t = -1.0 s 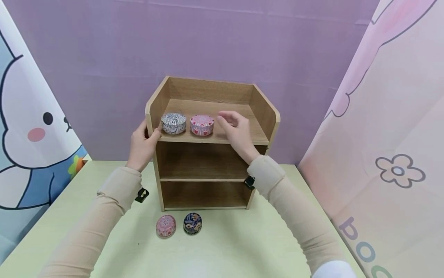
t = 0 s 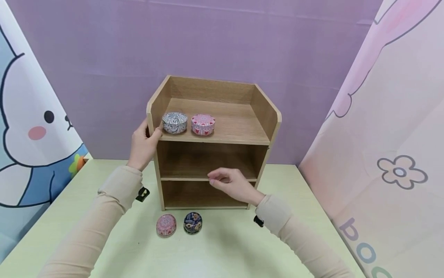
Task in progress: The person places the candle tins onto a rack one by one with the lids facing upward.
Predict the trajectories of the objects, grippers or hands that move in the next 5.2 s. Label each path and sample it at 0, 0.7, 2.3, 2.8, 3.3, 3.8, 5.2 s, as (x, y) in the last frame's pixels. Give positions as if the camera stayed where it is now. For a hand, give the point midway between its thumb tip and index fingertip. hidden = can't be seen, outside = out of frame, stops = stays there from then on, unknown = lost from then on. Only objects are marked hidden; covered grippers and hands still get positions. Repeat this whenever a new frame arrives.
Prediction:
navy floral candle tin: (193, 223) (193, 223) (193, 223) (193, 223) hidden hidden (192, 212)
right hand: (207, 181) (200, 207) unknown

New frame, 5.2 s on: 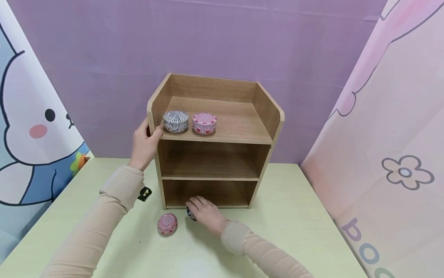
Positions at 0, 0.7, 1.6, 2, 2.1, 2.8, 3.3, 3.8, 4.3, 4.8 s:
navy floral candle tin: (193, 212) (200, 206) (202, 204) (203, 203) (203, 203) (203, 202) (205, 203) (206, 200) (211, 190) (217, 179)
right hand: (191, 208) (194, 206) (195, 204) (195, 205) (196, 204) (196, 202) (197, 205) (198, 201) (202, 190) (208, 179)

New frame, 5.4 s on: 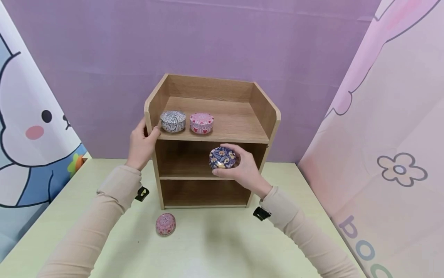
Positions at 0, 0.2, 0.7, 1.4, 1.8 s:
navy floral candle tin: (223, 158) (228, 151) (235, 135) (239, 122) (238, 119)
right hand: (215, 158) (220, 150) (228, 133) (231, 119) (231, 116)

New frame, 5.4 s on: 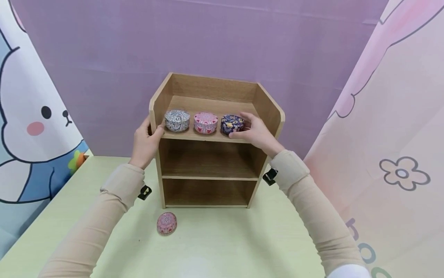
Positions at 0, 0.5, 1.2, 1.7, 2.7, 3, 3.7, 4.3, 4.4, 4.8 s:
right hand: (233, 123) (248, 123) (240, 147) (224, 164) (198, 199) (192, 203) (176, 213) (173, 219) (173, 219) (167, 223)

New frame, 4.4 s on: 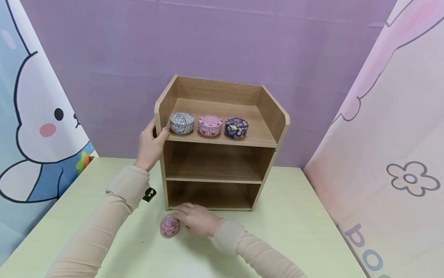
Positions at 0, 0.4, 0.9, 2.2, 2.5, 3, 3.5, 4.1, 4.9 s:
pink patterned candle tin: (170, 225) (170, 225) hidden hidden hidden hidden (174, 216) (184, 206) (191, 202)
right hand: (177, 221) (171, 225) (165, 230) (163, 229) (164, 225) (164, 219) (171, 216) (178, 207) (185, 204)

